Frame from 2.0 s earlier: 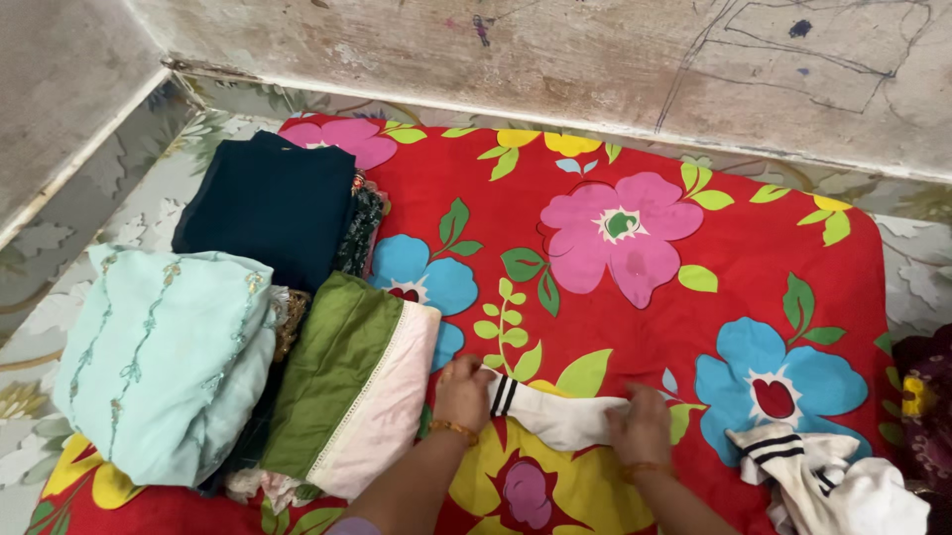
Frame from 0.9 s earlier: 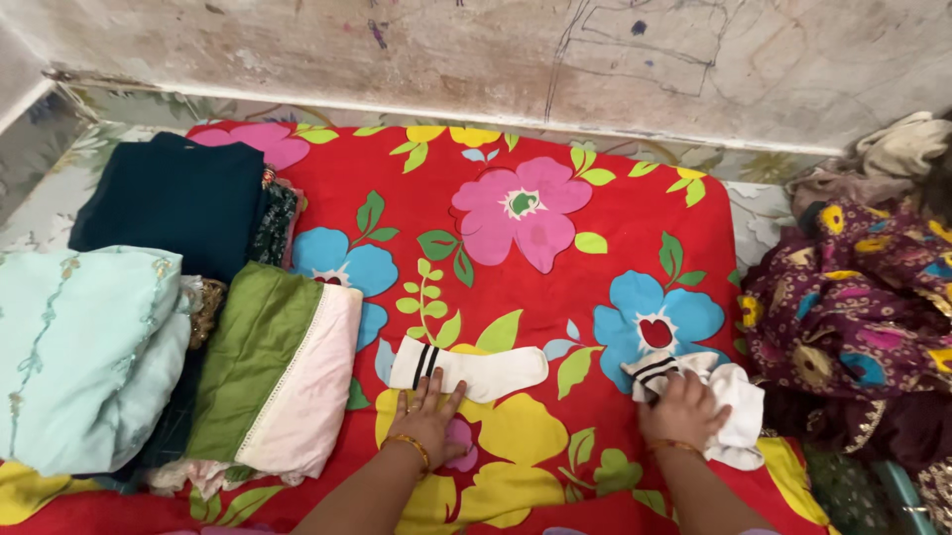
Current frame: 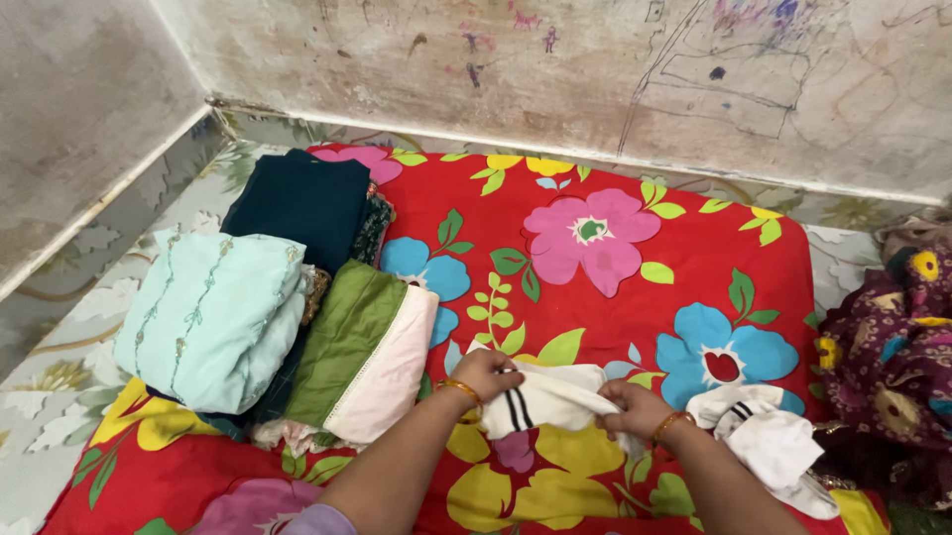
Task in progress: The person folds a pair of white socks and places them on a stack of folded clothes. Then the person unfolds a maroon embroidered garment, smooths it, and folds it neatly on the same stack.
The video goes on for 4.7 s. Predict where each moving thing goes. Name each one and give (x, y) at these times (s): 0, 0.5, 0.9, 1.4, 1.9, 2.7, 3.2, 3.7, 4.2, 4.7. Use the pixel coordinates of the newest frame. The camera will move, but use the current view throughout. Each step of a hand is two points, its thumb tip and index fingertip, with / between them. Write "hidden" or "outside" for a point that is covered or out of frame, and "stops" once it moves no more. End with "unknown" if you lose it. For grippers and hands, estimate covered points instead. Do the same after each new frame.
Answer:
white sock with black stripes: (553, 403) (552, 420) (556, 426) (556, 417) (551, 387) (545, 386) (541, 376) (540, 371) (541, 383) (548, 386)
left hand: (521, 382)/(512, 374) (490, 420)/(468, 411) (498, 430)/(492, 425) (490, 428)/(503, 408) (478, 389)/(490, 372) (473, 375)/(491, 352) (509, 396)/(523, 377) (515, 409)/(521, 367) (529, 444)/(529, 382) (491, 372)/(468, 350)
right hand: (601, 426)/(598, 410) (623, 415)/(647, 407) (621, 421)/(639, 419) (632, 404)/(635, 401) (630, 394)/(624, 393) (605, 404)/(605, 377) (556, 405)/(554, 391) (549, 400)/(548, 379) (559, 405)/(572, 371) (599, 391)/(627, 351)

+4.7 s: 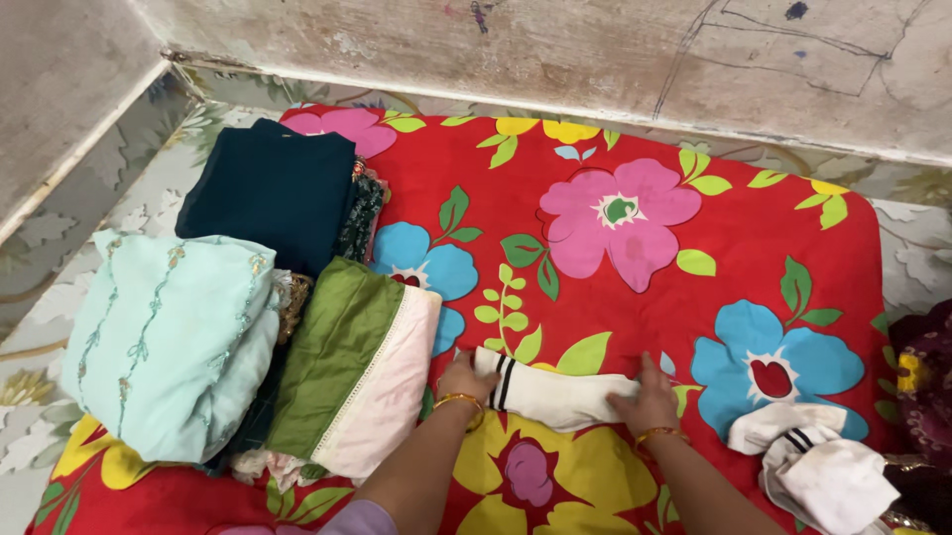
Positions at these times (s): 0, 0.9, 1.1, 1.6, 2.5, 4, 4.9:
white sock with black stripes: (558, 401) (565, 394) (561, 398) (545, 400) (511, 401) (522, 403) (419, 230)
white sock with black stripes: (558, 397) (565, 397) (560, 401) (545, 401) (512, 402) (523, 403) (420, 230)
left hand: (493, 379)/(466, 353) (474, 415)/(489, 405) (490, 396)/(466, 372) (490, 400)/(476, 386) (502, 391)/(479, 395) (512, 411)/(510, 411) (403, 230)/(379, 203)
right hand: (614, 396)/(646, 351) (656, 422)/(644, 403) (632, 408)/(667, 403) (594, 397)/(608, 383) (541, 386)/(548, 367) (543, 369)/(541, 357) (440, 242)/(444, 234)

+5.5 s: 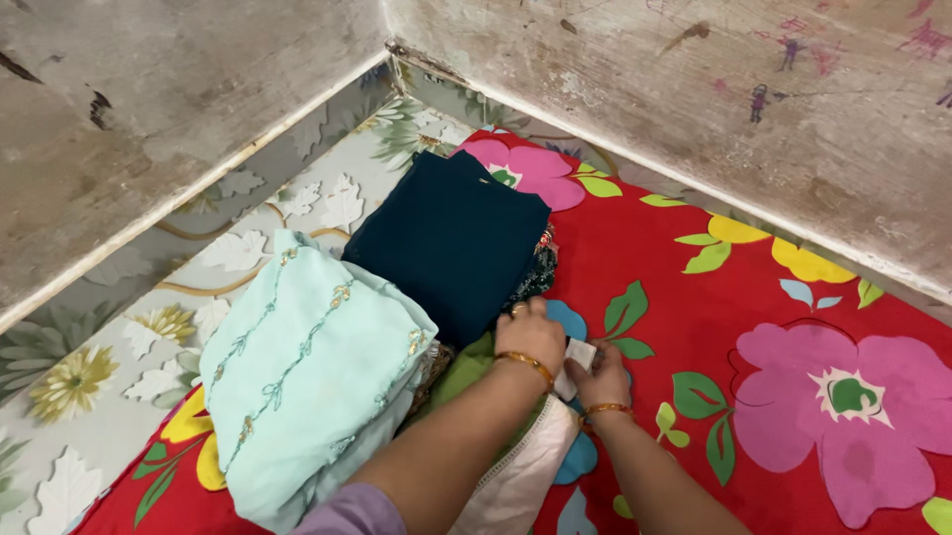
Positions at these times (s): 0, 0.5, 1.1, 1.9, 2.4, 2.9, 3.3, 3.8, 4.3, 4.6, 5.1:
white sock with black stripes: (574, 366) (551, 357) stops
white sock with black stripes: (574, 366) (551, 357) stops
left hand: (550, 348)/(543, 334) (561, 449)/(540, 345) (589, 472)/(586, 365) outside outside outside outside outside outside outside outside
right hand: (569, 362)/(591, 342) (581, 394)/(567, 348) (618, 449)/(610, 390) outside outside outside outside outside outside outside outside

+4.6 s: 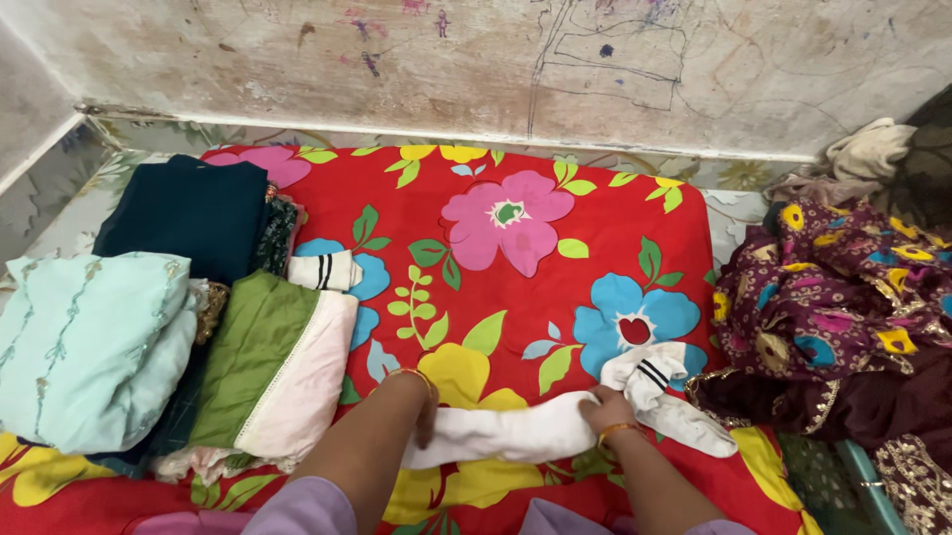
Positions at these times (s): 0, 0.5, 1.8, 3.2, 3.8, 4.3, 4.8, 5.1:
plain white sock: (509, 432) (496, 488) (454, 494) stops
white sock with black stripes: (674, 415) (678, 408) (479, 398) (466, 397) (471, 371) (477, 361) (476, 378) (482, 378)
left hand: (450, 438)/(450, 420) (477, 474)/(481, 439) (410, 377)/(414, 355) (415, 399)/(408, 391) (402, 376)/(396, 345) (422, 360)/(421, 340) (387, 386)/(386, 368) (412, 378)/(407, 369)
right hand: (578, 402)/(584, 395) (605, 391)/(630, 387) (566, 392)/(576, 389) (548, 403)/(550, 411) (583, 382)/(598, 382) (578, 384)/(585, 377) (574, 397)/(583, 365) (583, 404)/(594, 371)

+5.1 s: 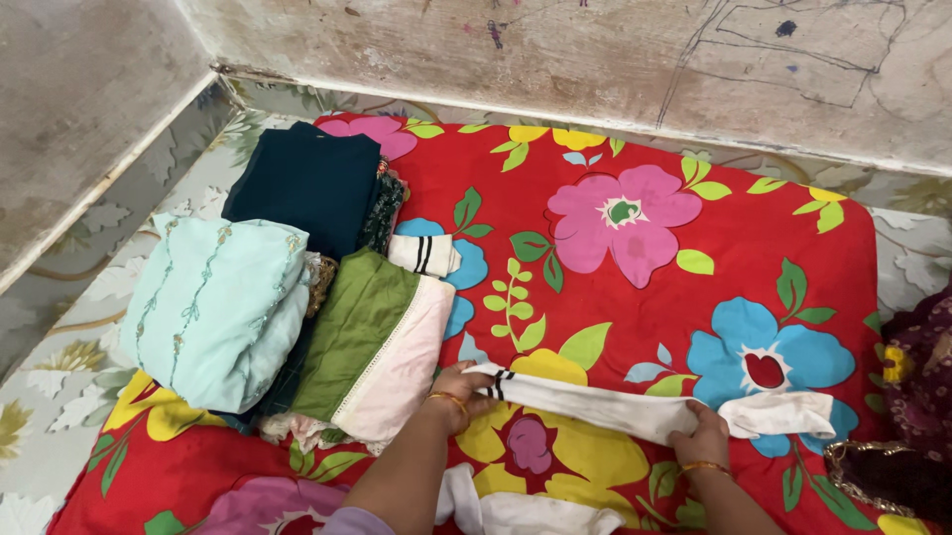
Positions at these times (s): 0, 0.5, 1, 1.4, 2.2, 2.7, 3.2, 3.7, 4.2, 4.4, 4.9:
white sock with black stripes: (588, 407) (582, 406) (594, 408) (598, 396) (570, 393) (582, 391) (575, 405) stops
off-white sock: (776, 415) (776, 415) (776, 415) (776, 415) (776, 415) (776, 415) (755, 407) (603, 391) (570, 390) (556, 411) (546, 408)
left hand: (495, 378)/(490, 367) (479, 361)/(480, 363) (492, 378)/(482, 374) (517, 390)/(509, 375) (540, 460)/(536, 389) (540, 458)/(516, 371) (561, 447)/(539, 365) (622, 382)/(605, 342) (535, 331)/(521, 335) (497, 371)/(491, 367) (479, 385)/(486, 379)
right hand: (674, 435)/(691, 401) (673, 434)/(688, 399) (666, 430)/(680, 393) (676, 421)/(689, 392) (574, 446)/(592, 396) (623, 425)/(656, 386) (666, 413)/(682, 396) (622, 368)/(618, 340) (607, 411)/(604, 394) (613, 427)/(613, 408) (601, 440)/(587, 416)

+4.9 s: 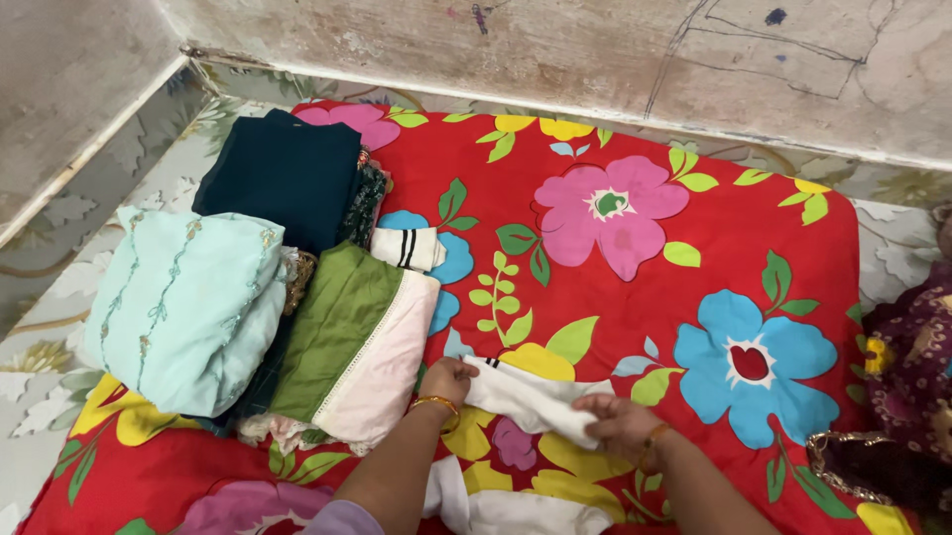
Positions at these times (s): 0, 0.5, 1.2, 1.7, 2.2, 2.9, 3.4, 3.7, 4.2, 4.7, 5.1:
plain white sock: (518, 513) (518, 513) (518, 513) (518, 513) (518, 513) (507, 515) (519, 471) (539, 452) (566, 405) (565, 400) (569, 395)
off-white sock: (533, 403) (543, 398) (546, 398) (544, 398) (548, 401) (551, 392) (551, 392) (551, 392) hidden hidden hidden
left hand: (465, 379)/(473, 373) (472, 381)/(482, 375) (477, 384)/(486, 377) (489, 393)/(484, 372) (530, 457)/(518, 379) (470, 482)/(455, 453) (446, 467)/(446, 450) (442, 449)/(441, 431) (468, 381)/(459, 342) (466, 373)/(453, 337) (528, 433)/(538, 383)
right hand: (587, 434)/(574, 410) (604, 396)/(618, 386) (613, 404)/(604, 393) (605, 405)/(605, 376) (540, 447)/(559, 386) (565, 515)/(564, 495) (606, 456)/(603, 452) (642, 426)/(640, 422) (665, 393)/(678, 397) (663, 390)/(683, 386) (537, 429)/(544, 381)

